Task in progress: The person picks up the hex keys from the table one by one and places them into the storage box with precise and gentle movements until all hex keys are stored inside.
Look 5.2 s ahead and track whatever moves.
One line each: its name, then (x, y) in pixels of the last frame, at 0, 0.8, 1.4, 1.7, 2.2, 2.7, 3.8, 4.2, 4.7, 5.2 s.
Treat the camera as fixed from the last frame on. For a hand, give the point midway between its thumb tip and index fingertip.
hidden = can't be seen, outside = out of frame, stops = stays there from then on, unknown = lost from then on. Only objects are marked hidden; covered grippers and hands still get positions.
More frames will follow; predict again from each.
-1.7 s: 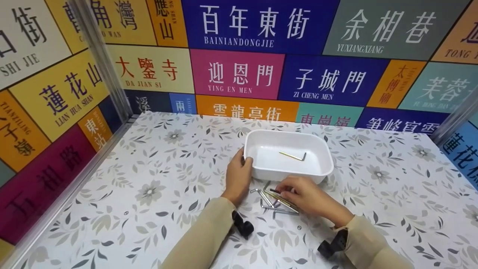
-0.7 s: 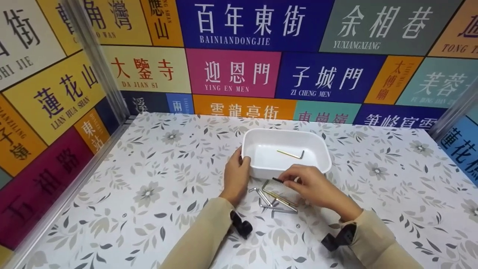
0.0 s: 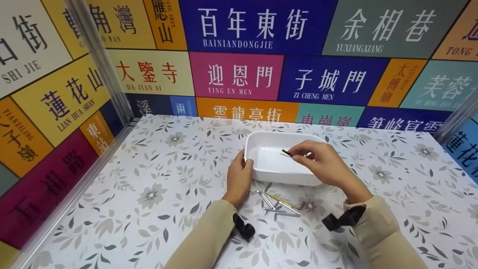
black hex key: (289, 154) (297, 136) (291, 146) (289, 151) (289, 157) (290, 160) (291, 159) (288, 157) (292, 159) (292, 159)
right hand: (294, 152) (302, 134) (297, 144) (296, 149) (296, 156) (298, 156) (301, 156) (299, 154) (293, 153) (308, 179)

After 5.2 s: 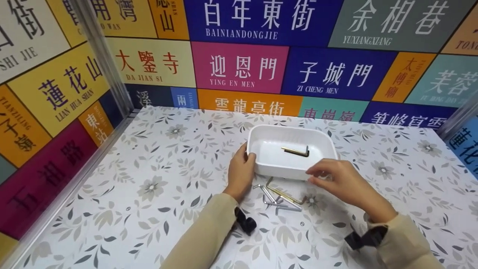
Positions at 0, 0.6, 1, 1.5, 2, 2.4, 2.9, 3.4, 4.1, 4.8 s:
right hand: (311, 174) (299, 188) (294, 189) (293, 190) (293, 192) (295, 192) (298, 192) stops

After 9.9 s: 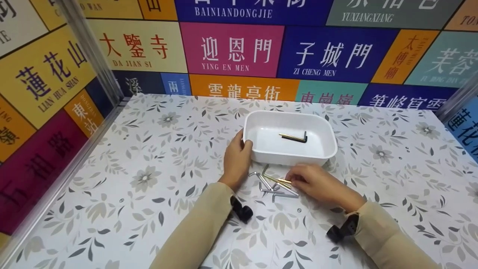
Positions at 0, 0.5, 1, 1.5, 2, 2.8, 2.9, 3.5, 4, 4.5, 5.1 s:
right hand: (293, 180) (294, 179) (293, 180) (294, 179) (293, 179) (292, 179) (293, 180) (292, 179) (292, 173) stops

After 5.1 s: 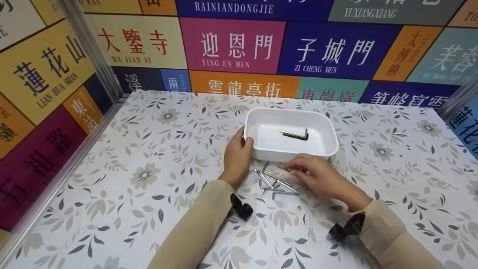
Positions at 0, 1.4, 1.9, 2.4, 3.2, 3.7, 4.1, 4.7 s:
gold hex key: (287, 170) (291, 124) (293, 121) (296, 130) (293, 139) stops
right hand: (292, 167) (296, 123) (299, 119) (301, 127) (301, 135) (303, 136) (304, 134) (305, 133)

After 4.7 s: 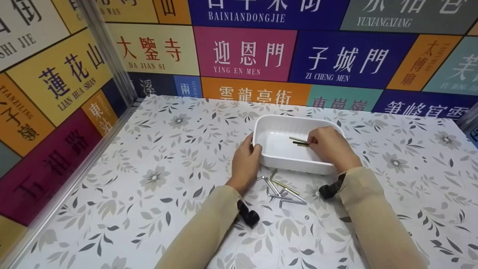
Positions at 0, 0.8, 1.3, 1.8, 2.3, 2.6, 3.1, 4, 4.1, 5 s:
right hand: (315, 141) (310, 139) (305, 139) (306, 158) (300, 178) (296, 187) (295, 191) (297, 187) stops

